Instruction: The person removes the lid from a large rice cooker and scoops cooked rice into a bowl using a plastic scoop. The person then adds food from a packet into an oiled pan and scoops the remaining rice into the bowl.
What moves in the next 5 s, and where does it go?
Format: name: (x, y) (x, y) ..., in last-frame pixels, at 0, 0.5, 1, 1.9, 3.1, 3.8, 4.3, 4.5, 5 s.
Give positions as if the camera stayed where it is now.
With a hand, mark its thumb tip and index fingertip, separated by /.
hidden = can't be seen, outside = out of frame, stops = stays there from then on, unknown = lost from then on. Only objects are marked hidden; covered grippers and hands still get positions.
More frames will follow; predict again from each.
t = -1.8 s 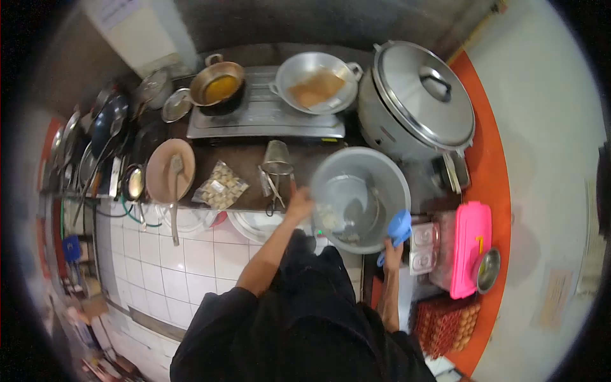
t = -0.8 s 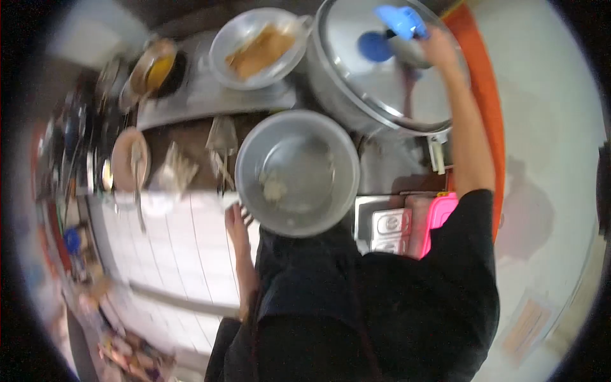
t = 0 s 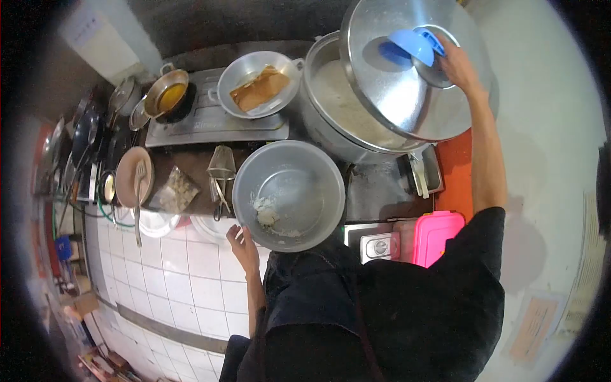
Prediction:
blue plastic rice scoop: (417, 46) (509, 115) (500, 144) (433, 137) (398, 83) (368, 108) (377, 129) (394, 110) (325, 150)
steel rice cooker lid: (420, 59) (503, 140) (502, 176) (440, 160) (401, 153) stops
left hand: (244, 228)/(236, 226) (240, 220)/(231, 216) (244, 220)/(234, 216) (256, 237)/(245, 238) (246, 212)/(241, 209) (242, 215)/(240, 210) stops
right hand: (436, 53)/(433, 34) (515, 132)/(520, 125) (494, 159)/(501, 163) (425, 150)/(434, 149) (407, 90)/(413, 87) (386, 113)/(383, 105) (390, 138)/(383, 134) (400, 128)/(393, 118) (345, 166)/(346, 144)

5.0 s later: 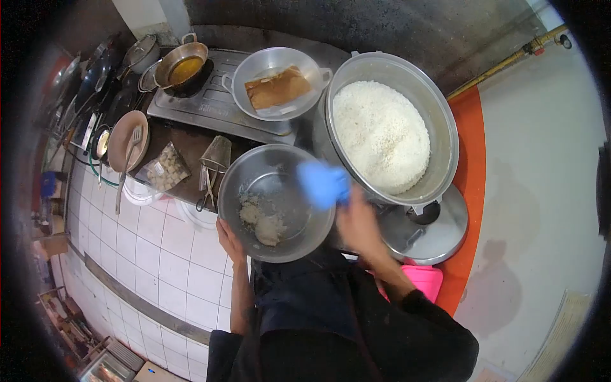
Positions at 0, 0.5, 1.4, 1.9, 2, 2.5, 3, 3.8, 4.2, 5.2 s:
blue plastic rice scoop: (326, 185) (381, 104) (407, 158) (282, 204) (309, 180) (399, 93) (366, 148) (332, 188) (252, 186) (324, 178)
right hand: (341, 209)/(350, 185) (393, 112)/(395, 106) (409, 182)/(406, 178) (305, 215)/(305, 199) (327, 198)/(331, 177) (411, 103)/(414, 96) (384, 151)/(378, 144) (350, 202)/(346, 185) (266, 187)/(267, 184) (342, 190)/(340, 165)

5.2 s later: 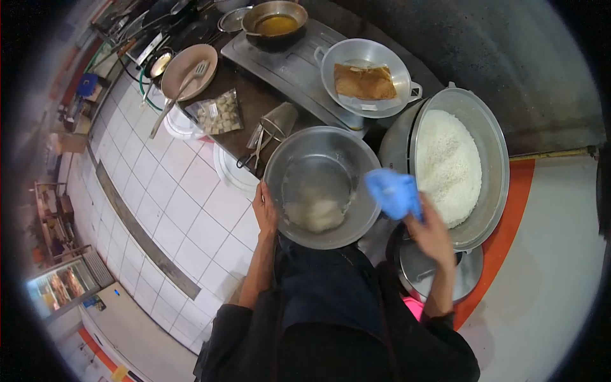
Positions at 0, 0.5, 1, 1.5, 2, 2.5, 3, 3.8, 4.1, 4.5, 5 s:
blue plastic rice scoop: (394, 194) (483, 158) (466, 164) (440, 173) (451, 202) (345, 207) (485, 156) (425, 181) (447, 200) (373, 196) (497, 172)
right hand: (407, 213)/(413, 189) (490, 169)/(494, 169) (473, 177)/(474, 169) (451, 184)/(451, 177) (451, 217)/(452, 218) (362, 220)/(368, 211) (485, 167)/(490, 167) (440, 195)/(438, 198) (445, 222)/(442, 217) (388, 215)/(400, 191) (499, 184)/(505, 182)

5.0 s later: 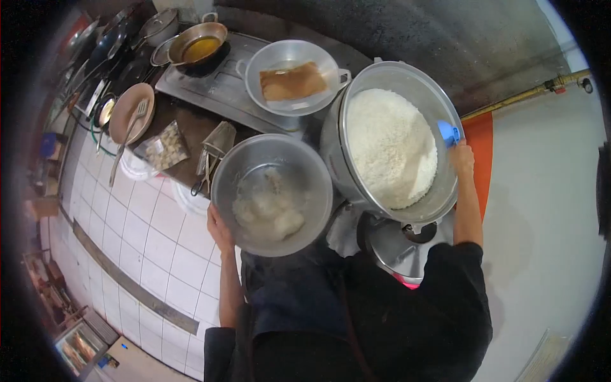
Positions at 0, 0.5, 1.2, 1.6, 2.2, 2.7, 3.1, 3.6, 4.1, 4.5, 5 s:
blue plastic rice scoop: (449, 134) (420, 169) (430, 176) (294, 208) (431, 147) (382, 167) (416, 170) (308, 197) (425, 134) (400, 150) (385, 172)
right hand: (454, 145)/(460, 141) (432, 178)/(429, 173) (424, 196)/(422, 192) (319, 224)/(323, 204) (440, 157)/(443, 155) (393, 182)/(392, 183) (414, 188)/(416, 186) (324, 216)/(331, 198) (433, 143)/(435, 141) (412, 166)/(413, 169) (393, 194)/(396, 190)

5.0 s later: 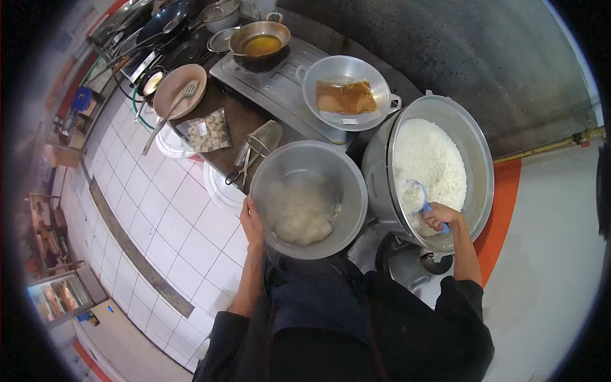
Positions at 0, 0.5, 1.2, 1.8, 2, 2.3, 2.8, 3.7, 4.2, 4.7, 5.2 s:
blue plastic rice scoop: (419, 200) (409, 196) (461, 171) (413, 189) (417, 201) (451, 197) (394, 183) (440, 161) (413, 196) (445, 200) (456, 174)
right hand: (423, 221)/(426, 218) (410, 218)/(415, 205) (466, 182)/(469, 183) (424, 201)/(423, 203) (421, 217)/(417, 216) (440, 216)/(439, 210) (403, 206)/(414, 190) (445, 176)/(444, 180) (421, 213)/(423, 215) (436, 225)/(437, 209) (458, 189)/(465, 184)

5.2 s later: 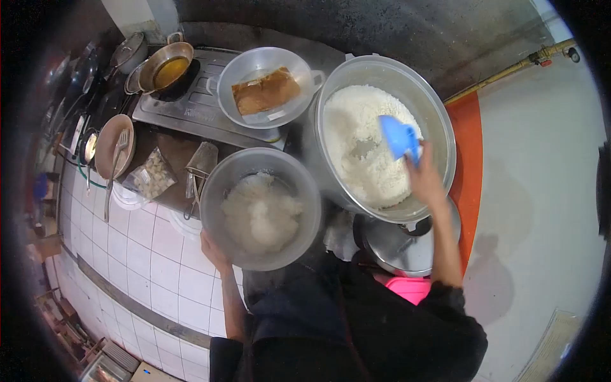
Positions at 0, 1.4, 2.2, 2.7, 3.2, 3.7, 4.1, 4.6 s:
blue plastic rice scoop: (401, 138) (399, 167) (422, 146) (388, 171) (386, 183) (285, 206) (423, 138) (376, 167)
right hand: (407, 154)/(416, 145) (394, 200)/(395, 193) (434, 151)/(439, 145) (402, 187)/(405, 189) (396, 205)/(392, 204) (314, 220)/(315, 200) (431, 146)/(436, 143) (387, 181)/(388, 182)

